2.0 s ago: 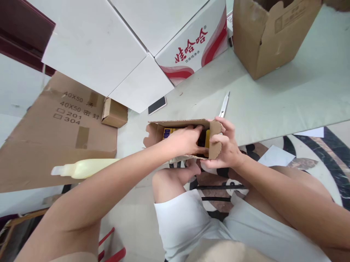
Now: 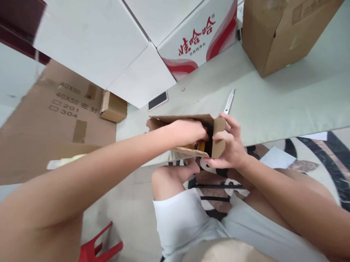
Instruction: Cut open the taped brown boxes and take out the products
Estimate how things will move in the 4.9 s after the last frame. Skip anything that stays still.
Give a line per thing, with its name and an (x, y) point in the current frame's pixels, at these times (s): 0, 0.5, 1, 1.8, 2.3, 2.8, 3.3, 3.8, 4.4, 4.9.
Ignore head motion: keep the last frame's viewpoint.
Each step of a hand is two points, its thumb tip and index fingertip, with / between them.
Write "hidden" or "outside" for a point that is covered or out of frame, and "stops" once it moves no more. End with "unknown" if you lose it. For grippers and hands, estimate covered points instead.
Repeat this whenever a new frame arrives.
open brown cardboard box: (189, 135) (190, 139) (188, 135) (189, 136) (196, 132) (207, 96) (230, 72) stops
yellow printed product box: (194, 145) (193, 140) (191, 135) (174, 132) (176, 123) (95, 108) (156, 144) (171, 208) (174, 140) (181, 148)
left hand: (200, 140)/(204, 146) (190, 150)/(200, 143) (180, 135)/(188, 141) (177, 128)/(159, 129) (170, 124)/(157, 114) (57, 113)/(62, 98) (140, 144)/(126, 138) (144, 209)/(142, 195) (177, 159)/(163, 134) (168, 164)/(178, 139)
right hand: (204, 161)/(210, 140) (203, 162)/(208, 141) (201, 157)/(210, 130) (200, 158)/(207, 132) (199, 150)/(210, 131) (209, 125)/(228, 92) (220, 141)/(230, 120) (194, 200)/(174, 194) (183, 153)/(188, 128) (184, 157)/(190, 135)

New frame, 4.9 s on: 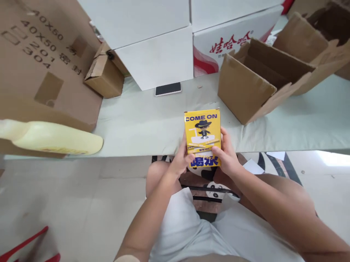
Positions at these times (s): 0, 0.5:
yellow printed product box: (203, 138) (173, 68)
left hand: (194, 152)/(194, 130) (166, 64)/(171, 79)
right hand: (210, 147)/(212, 127) (176, 59)/(180, 62)

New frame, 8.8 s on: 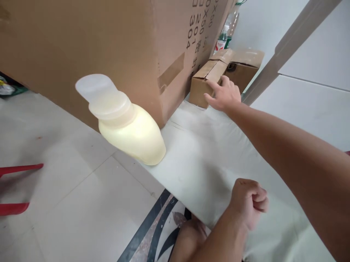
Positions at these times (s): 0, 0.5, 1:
small taped brown cardboard box: (207, 83) (212, 96) hidden
left hand: (261, 195)/(243, 194) (246, 177)/(234, 187) outside
right hand: (204, 95)/(207, 84) (213, 110)/(217, 94) outside

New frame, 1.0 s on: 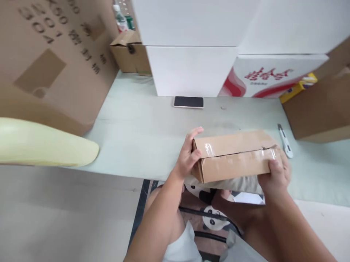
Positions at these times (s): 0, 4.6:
white utility knife: (285, 141) (292, 194)
left hand: (197, 149)/(199, 131) (237, 174)/(231, 147)
right hand: (274, 159)/(269, 144) (280, 197)/(288, 204)

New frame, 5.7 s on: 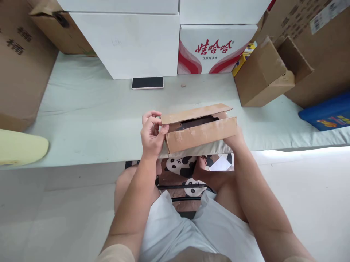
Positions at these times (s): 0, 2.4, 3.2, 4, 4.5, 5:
small taped brown cardboard box: (199, 129) (180, 137) (185, 130) (227, 105) stops
teal and white product box: (198, 122) (187, 138) (185, 119) (167, 168) (207, 226) (185, 151)
left hand: (168, 127)/(161, 128) (197, 136)/(183, 136) (191, 133)/(171, 122) (149, 198)/(129, 160) (186, 186)/(195, 175) (181, 170)/(168, 140)
right hand: (216, 126)/(216, 123) (195, 161)/(223, 133) (197, 158)/(224, 132) (241, 125)/(274, 109) (201, 180)/(180, 196) (189, 168)/(194, 135)

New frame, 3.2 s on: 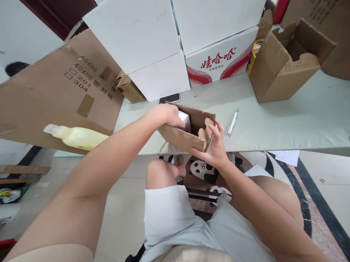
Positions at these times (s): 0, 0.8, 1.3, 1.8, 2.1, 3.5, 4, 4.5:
small taped brown cardboard box: (188, 129) (231, 104) stops
teal and white product box: (182, 120) (167, 153) (183, 189) (186, 144) (174, 115) (316, 111) (300, 109) (287, 108)
left hand: (186, 129)/(174, 123) (152, 166)/(145, 145) (163, 154)/(175, 153) (176, 155)/(176, 137) (169, 119)/(166, 109) (174, 131)/(183, 133) (169, 128)/(179, 129) (164, 127)/(172, 129)
right hand: (192, 149)/(206, 126) (229, 119)/(262, 100) (188, 163)/(178, 176) (185, 156)/(198, 133) (174, 124)/(184, 108) (320, 120)/(325, 120) unknown

